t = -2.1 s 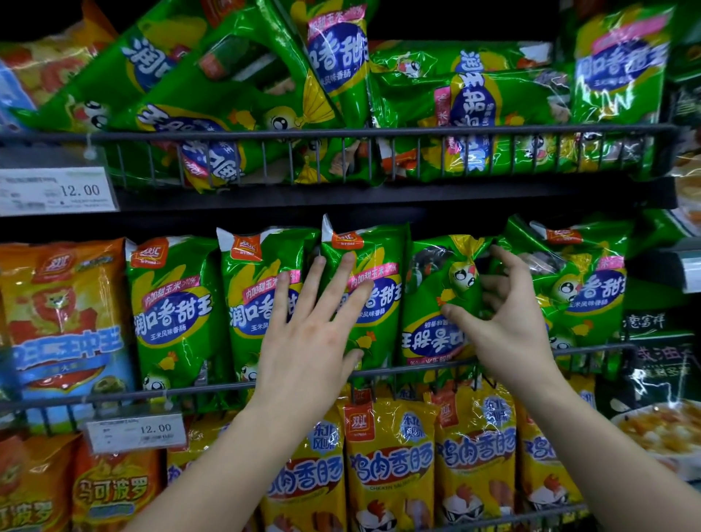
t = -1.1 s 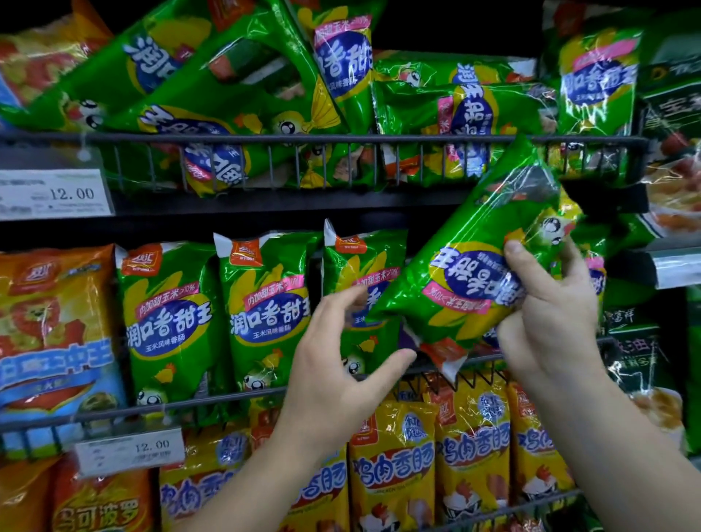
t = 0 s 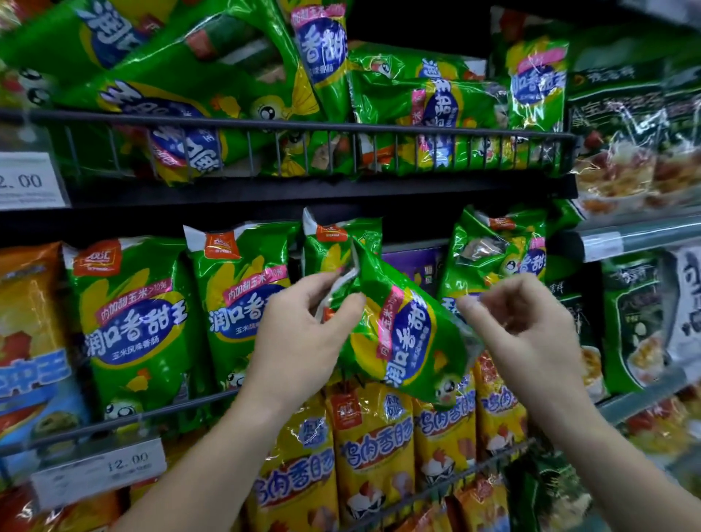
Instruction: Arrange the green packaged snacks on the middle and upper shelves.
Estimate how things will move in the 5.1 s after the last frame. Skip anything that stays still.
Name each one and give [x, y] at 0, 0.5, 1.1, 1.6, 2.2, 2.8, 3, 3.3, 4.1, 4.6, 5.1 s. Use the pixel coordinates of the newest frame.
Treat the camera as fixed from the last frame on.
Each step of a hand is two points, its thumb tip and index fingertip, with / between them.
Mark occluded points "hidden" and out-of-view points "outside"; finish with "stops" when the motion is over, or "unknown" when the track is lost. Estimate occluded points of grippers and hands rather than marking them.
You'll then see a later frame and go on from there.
green corn sausage pack: [400, 329] [448, 356] [495, 258] [475, 224] [430, 254] [421, 277] [414, 279] [418, 279] [443, 272] stops
green corn sausage pack: [480, 263] [480, 263] [480, 263] [480, 263] [480, 263] [480, 263] [480, 263] [480, 263] [485, 277] [501, 276] [527, 259]
left hand: [366, 292]/[361, 285] [417, 290]/[416, 288] [492, 302]/[456, 252] [448, 265]/[430, 224] [417, 282]/[389, 224] [411, 279]/[369, 222] [403, 281]/[369, 223] [410, 288]/[388, 243] [469, 311]/[459, 289] [497, 315]/[473, 288] [502, 312]/[470, 278]
right hand: [453, 299]/[480, 308] [437, 332]/[419, 307] [492, 227]/[476, 227] [485, 200]/[474, 185] [434, 227]/[437, 207] [413, 252]/[441, 207] [410, 262]/[423, 219] [417, 275]/[421, 236] [474, 283]/[489, 232] [483, 285]/[501, 239] [507, 254]/[531, 206]

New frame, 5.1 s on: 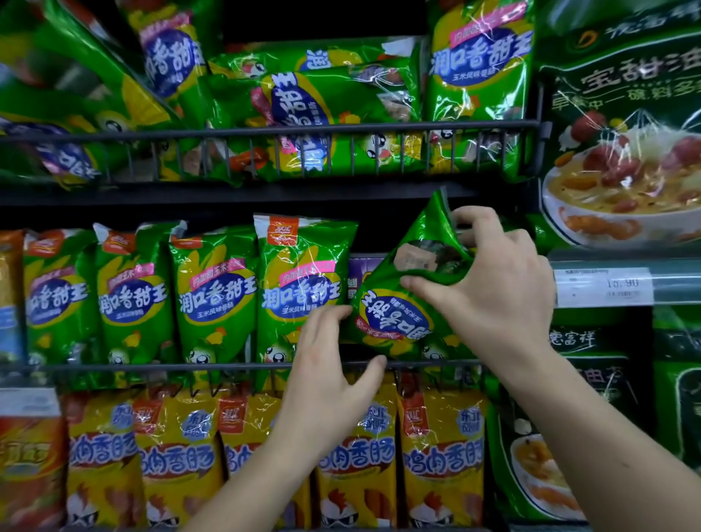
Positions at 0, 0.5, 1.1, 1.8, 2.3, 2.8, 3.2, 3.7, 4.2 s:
green corn sausage pack: [414, 291] [460, 272] [450, 301] [411, 333] [431, 276] [409, 261] [407, 260] [403, 289] [404, 295]
left hand: [386, 352]/[359, 303] [398, 332]/[368, 305] [386, 313]/[354, 276] [389, 268]/[377, 243] [401, 265]/[376, 212] [376, 289]/[371, 249] [374, 277]/[369, 242] [380, 285]/[369, 252] [381, 287]/[374, 256]
right hand: [394, 280]/[447, 222] [484, 250]/[557, 225] [493, 311]/[547, 299] [434, 390]/[453, 347] [434, 324]/[460, 272] [396, 300]/[436, 260] [395, 296]/[430, 257] [393, 317]/[441, 271] [397, 328]/[440, 301]

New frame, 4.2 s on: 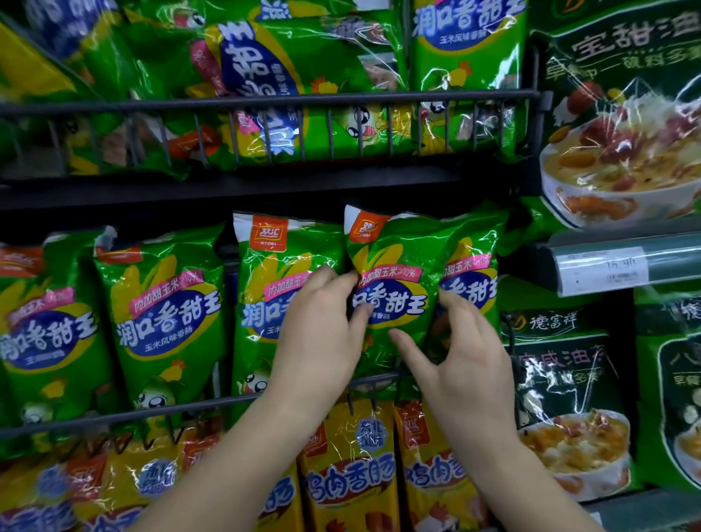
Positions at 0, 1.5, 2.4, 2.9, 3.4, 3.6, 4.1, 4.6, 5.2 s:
green corn sausage pack: [274, 93] [289, 85] [275, 101] [266, 81] [270, 67] outside outside outside outside
left hand: [371, 289]/[358, 253] [239, 68]/[209, 16] outside outside/[207, 1] outside outside [250, 3]/outside outside outside
right hand: [393, 334]/[435, 298] [339, 67]/outside [276, 72]/[273, 22] [282, 60]/[293, 34] [286, 39]/[309, 19] outside outside outside outside

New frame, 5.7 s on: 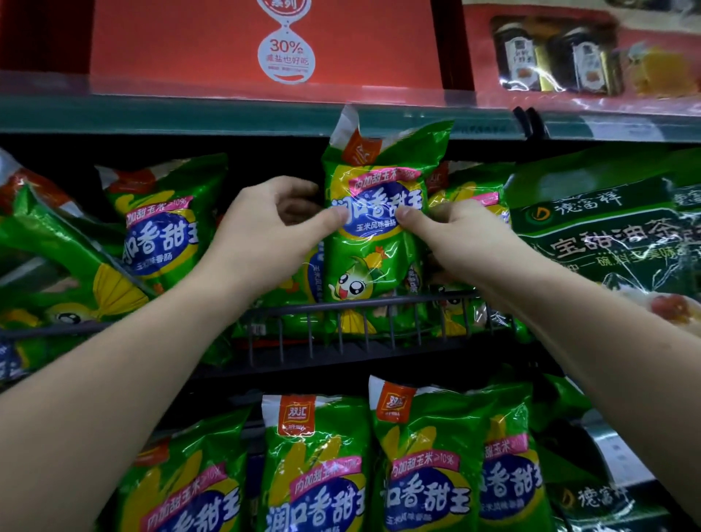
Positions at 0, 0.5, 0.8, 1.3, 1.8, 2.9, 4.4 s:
green corn sausage pack: [377, 225] [372, 236] [374, 240] [372, 240] [366, 240] [376, 239] [376, 239]
green corn sausage pack: [301, 285] [301, 285] [301, 285] [293, 281] [295, 274] [293, 247] [273, 252]
left hand: [348, 210]/[327, 186] [349, 202]/[317, 187] [347, 203]/[317, 195] [307, 236]/[313, 233] [322, 277]/[313, 230] [287, 220]/[248, 231] [281, 291]/[221, 240]
right hand: [389, 202]/[407, 238] [386, 219]/[437, 247] [384, 221]/[432, 252] [394, 222]/[423, 215] [307, 273]/[332, 212] [320, 260]/[343, 209] [319, 265]/[324, 225]

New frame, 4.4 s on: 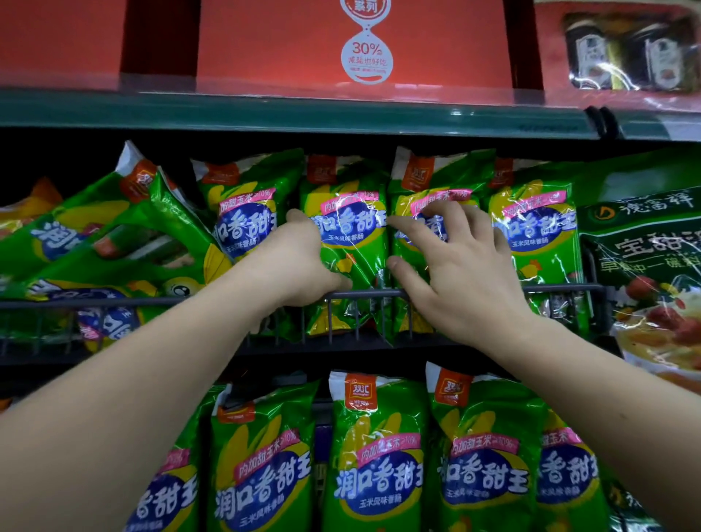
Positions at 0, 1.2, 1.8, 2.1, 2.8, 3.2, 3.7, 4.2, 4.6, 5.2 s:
green corn sausage pack: [346, 241] [339, 217] stops
green corn sausage pack: [126, 263] [126, 263] [126, 263] [155, 257] [143, 255] [141, 237] [129, 232] [123, 232] [125, 232] [87, 249]
green corn sausage pack: [248, 225] [248, 225] [248, 225] [248, 225] [246, 228] [249, 239] [242, 240] [230, 243] [214, 242] [2, 308]
left hand: [352, 277]/[296, 229] [292, 264]/[282, 242] [146, 273]/[110, 237] [120, 267]/[92, 228] [102, 253]/[106, 215] [99, 227]/[88, 204] [78, 226]/[79, 204] [61, 227]/[71, 212] [60, 233]/[68, 208] [56, 240]/[72, 212]
right hand: [393, 254]/[393, 217] [394, 266]/[396, 240] [317, 271]/[328, 243] [267, 246]/[278, 206] [239, 214]/[248, 179] [256, 211]/[275, 179] [264, 213]/[281, 186] [264, 220]/[282, 190] [256, 223]/[275, 184] [76, 232]/[74, 160]

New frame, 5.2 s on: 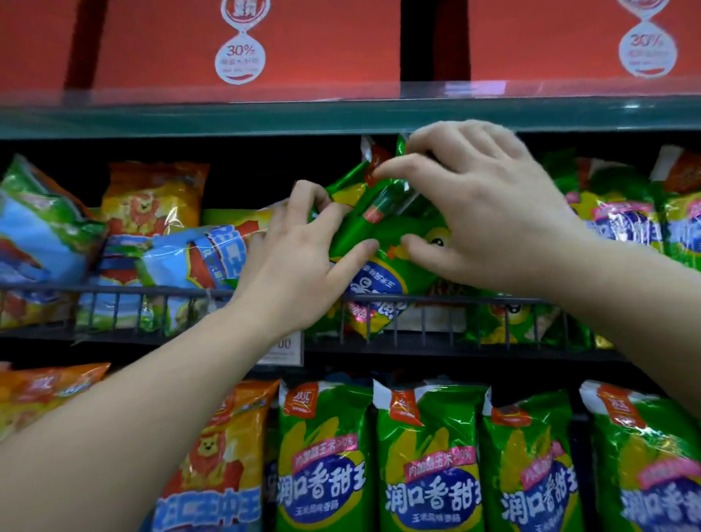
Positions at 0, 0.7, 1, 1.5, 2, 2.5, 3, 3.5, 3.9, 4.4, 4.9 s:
green corn sausage pack: [389, 247] [374, 265] [396, 264] [435, 229] [432, 190] [434, 150] [392, 221] [407, 223] [416, 232] [426, 235] [434, 238]
green corn sausage pack: [348, 192] [340, 212] [348, 214] [325, 235] [337, 236] [339, 234] [326, 241] [329, 238] [335, 235] [344, 233] [344, 230]
left hand: [375, 238]/[349, 212] [326, 220]/[354, 209] [336, 242]/[354, 208] [315, 233]/[334, 205] [317, 234]/[339, 199] [319, 231]/[337, 197] [318, 233]/[335, 197] [319, 233]/[340, 200] [318, 231]/[335, 198] [340, 256]/[337, 208] [336, 253]/[324, 205]
right hand: [406, 231]/[394, 164] [387, 257]/[369, 214] [412, 251]/[406, 205] [469, 221]/[479, 171] [463, 193]/[492, 154] [458, 199]/[491, 187] [402, 260]/[442, 237] [423, 227]/[458, 231] [428, 227]/[463, 255] [432, 239]/[482, 214] [447, 247]/[461, 225]

